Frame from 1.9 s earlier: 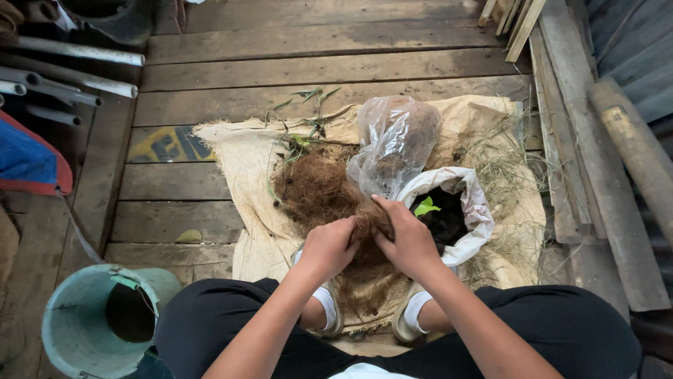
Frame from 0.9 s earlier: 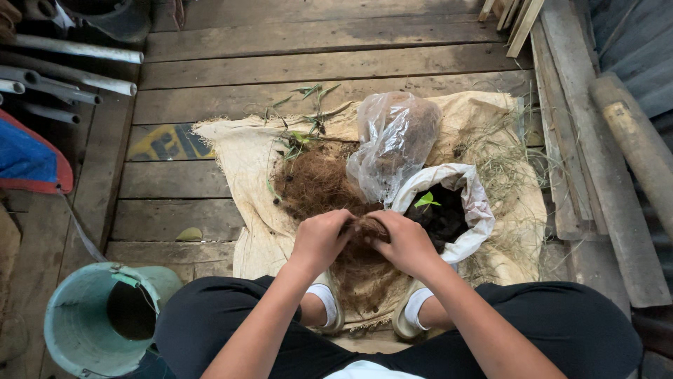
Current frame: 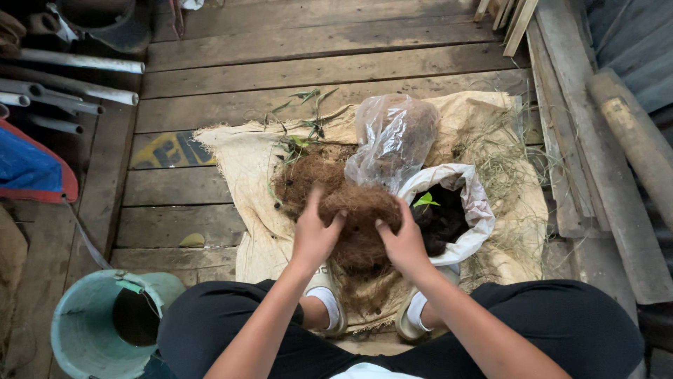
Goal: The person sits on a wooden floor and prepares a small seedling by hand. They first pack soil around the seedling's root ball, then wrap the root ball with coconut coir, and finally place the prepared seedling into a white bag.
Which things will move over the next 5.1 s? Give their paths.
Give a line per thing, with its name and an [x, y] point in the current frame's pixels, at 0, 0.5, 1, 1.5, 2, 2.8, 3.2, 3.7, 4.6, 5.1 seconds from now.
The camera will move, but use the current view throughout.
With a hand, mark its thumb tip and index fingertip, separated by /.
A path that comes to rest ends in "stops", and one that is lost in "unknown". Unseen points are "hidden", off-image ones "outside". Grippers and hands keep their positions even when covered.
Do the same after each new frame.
clump of brown coconut coir: [361, 214] [362, 216] [350, 208] [360, 201] [351, 209] [336, 164] [339, 162] [344, 172] [350, 199] [348, 195]
green seedling with soil root ball: [429, 214] [429, 214] [429, 214] [429, 214] [429, 214] [429, 214] [423, 211] [425, 220] [467, 202] [486, 205]
left hand: [344, 211]/[322, 182] [355, 227]/[351, 196] [332, 204]/[326, 183] [359, 223]/[309, 174] [337, 206]/[332, 188] [320, 182]/[299, 172] [332, 180]/[315, 172] [335, 191]/[316, 179] [323, 200]/[322, 188] [322, 205]/[310, 194]
right hand: [377, 220]/[390, 195] [373, 222]/[373, 203] [363, 227]/[398, 179] [383, 217]/[398, 188] [367, 225]/[383, 187] [427, 221]/[448, 196] [411, 227]/[430, 202] [415, 235]/[437, 209] [445, 207]/[485, 189] [480, 206]/[498, 192]

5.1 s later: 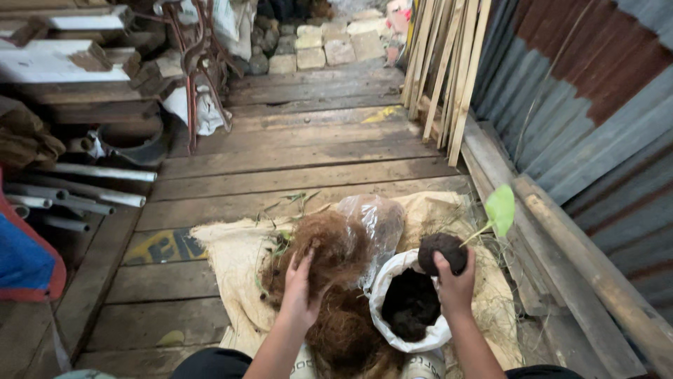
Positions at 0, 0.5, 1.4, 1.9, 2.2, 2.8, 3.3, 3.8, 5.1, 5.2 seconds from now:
clump of brown coconut coir: [331, 249] [333, 244] [349, 271] [341, 290] [340, 286] [331, 286] [328, 277] [328, 267] [333, 277] [328, 276]
green seedling with soil root ball: [443, 255] [422, 243] [384, 258] [365, 275] [363, 273] [331, 276] [331, 267] [342, 248] [328, 262] [320, 261]
left hand: [309, 256]/[299, 250] [322, 251]/[306, 241] [313, 258]/[336, 251] [317, 261]/[356, 259] [316, 267]/[358, 268] [297, 264]/[334, 253] [290, 264]/[325, 248] [289, 267]/[332, 256] [288, 261]/[326, 249] [279, 257]/[319, 246]
right hand: [438, 255]/[451, 245] [421, 257]/[440, 226] [374, 283]/[388, 241] [359, 304]/[364, 256] [355, 303]/[356, 258] [379, 287]/[384, 235] [348, 296]/[374, 241] [345, 312]/[362, 245] [362, 304]/[377, 242] [361, 318]/[383, 243]

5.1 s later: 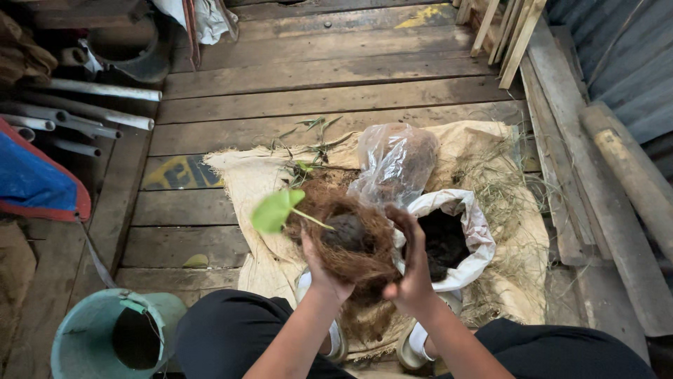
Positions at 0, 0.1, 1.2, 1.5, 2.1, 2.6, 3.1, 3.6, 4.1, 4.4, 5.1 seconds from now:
clump of brown coconut coir: [350, 251] [344, 245] [365, 262] [368, 266] [365, 269] [363, 263] [364, 264] [363, 262] [358, 253] [400, 225] [366, 225]
green seedling with soil root ball: [345, 233] [336, 228] [357, 248] [361, 249] [362, 260] [358, 258] [358, 256] [357, 254] [361, 244] [404, 217] [376, 214]
left hand: [299, 229]/[343, 212] [288, 225]/[335, 209] [316, 238]/[363, 228] [325, 245]/[367, 234] [334, 238]/[357, 227] [326, 241]/[366, 233] [322, 234]/[358, 229] [323, 234]/[358, 229] [306, 228]/[355, 215] [329, 227]/[358, 196] [335, 244]/[351, 193]
right hand: [384, 291]/[405, 212] [384, 307]/[412, 216] [396, 261]/[395, 249] [405, 251]/[411, 239] [393, 249]/[412, 242] [388, 240]/[387, 241] [386, 246]/[381, 241] [376, 246]/[371, 239] [337, 283]/[374, 228] [415, 221]/[420, 198] [361, 251]/[403, 200]

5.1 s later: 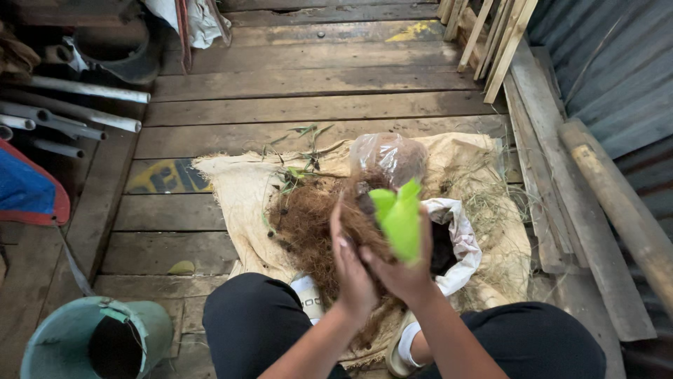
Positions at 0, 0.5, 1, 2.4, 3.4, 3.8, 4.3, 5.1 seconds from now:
clump of brown coconut coir: [368, 223] [386, 205] [359, 213] [376, 223] [370, 249] [374, 246] [371, 249] [358, 243]
green seedling with soil root ball: [379, 213] [389, 195] [356, 202] [377, 211] [371, 231] [376, 232] [370, 234] [354, 232]
left hand: [341, 239]/[354, 193] [389, 246]/[359, 185] [342, 207]/[334, 195] [331, 217]/[367, 205] [336, 267]/[344, 217] [363, 277]/[352, 220] [376, 282]/[354, 221] [371, 261]/[345, 218]
right hand: [362, 249]/[404, 200] [412, 218]/[417, 196] [410, 212]/[408, 197] [384, 244]/[412, 206] [395, 280]/[385, 232] [394, 269]/[400, 227] [376, 271]/[388, 242] [379, 263]/[385, 234]

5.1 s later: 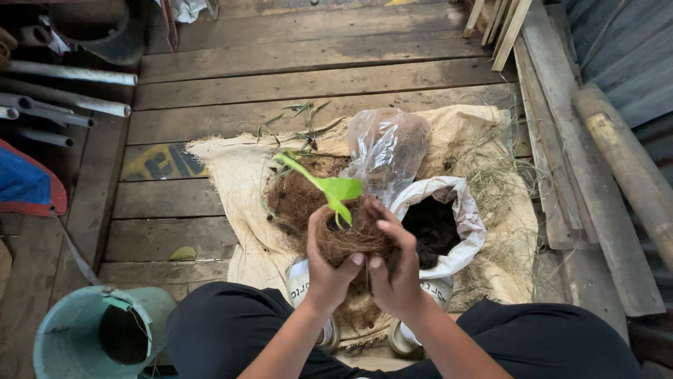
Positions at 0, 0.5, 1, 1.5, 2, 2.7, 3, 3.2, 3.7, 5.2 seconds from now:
clump of brown coconut coir: [352, 234] [347, 240] [340, 241] [352, 253] [349, 250] [353, 250] [352, 244] [365, 236] [365, 246] [354, 239]
green seedling with soil root ball: [347, 222] [343, 231] [338, 230] [353, 243] [349, 240] [346, 233] [345, 227] [362, 222] [362, 230] [354, 223]
left hand: [366, 253]/[338, 206] [358, 270]/[348, 213] [360, 262]/[353, 228] [362, 280]/[358, 222] [361, 271]/[359, 221] [361, 245]/[355, 224] [356, 238]/[353, 218] [356, 260]/[359, 206] [324, 212]/[364, 202] [318, 222]/[344, 203]
right hand: [374, 255]/[380, 224] [367, 253]/[361, 230] [365, 254]/[353, 239] [369, 266]/[360, 220] [366, 253]/[360, 236] [381, 250]/[377, 223] [352, 286]/[364, 231] [375, 249]/[378, 214] [401, 231]/[376, 217] [364, 257]/[374, 219]

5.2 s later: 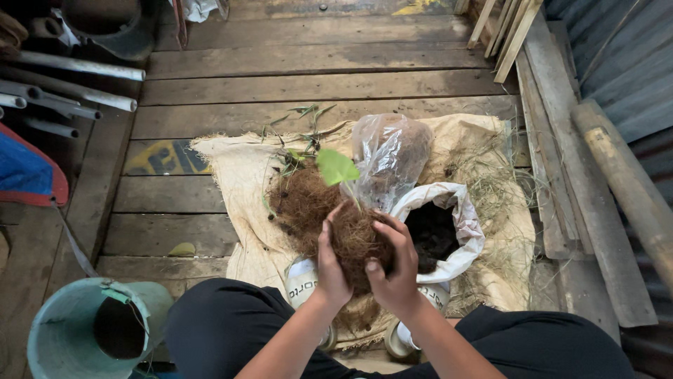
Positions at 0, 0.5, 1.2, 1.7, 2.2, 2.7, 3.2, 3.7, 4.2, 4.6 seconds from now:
clump of brown coconut coir: [360, 241] [363, 243] [363, 246] [359, 245] [357, 246] [369, 249] [370, 250] [371, 250] [367, 254] [373, 246]
green seedling with soil root ball: [360, 225] [363, 227] [364, 230] [360, 230] [362, 231] [370, 233] [371, 234] [366, 240] [371, 246] [379, 231]
left hand: [324, 223]/[349, 206] [336, 231]/[358, 201] [353, 239]/[360, 209] [349, 228]/[356, 223] [315, 226]/[356, 225] [353, 232]/[369, 225] [358, 239]/[366, 223] [371, 255]/[371, 236] [370, 261]/[370, 237] [354, 236]/[359, 210]
right hand: [370, 259]/[380, 222] [368, 267]/[375, 217] [371, 266]/[377, 219] [365, 270]/[364, 236] [363, 270]/[358, 235] [379, 256]/[370, 237] [375, 253]/[371, 240] [387, 262]/[391, 217] [377, 260]/[376, 228] [384, 242]/[376, 223]

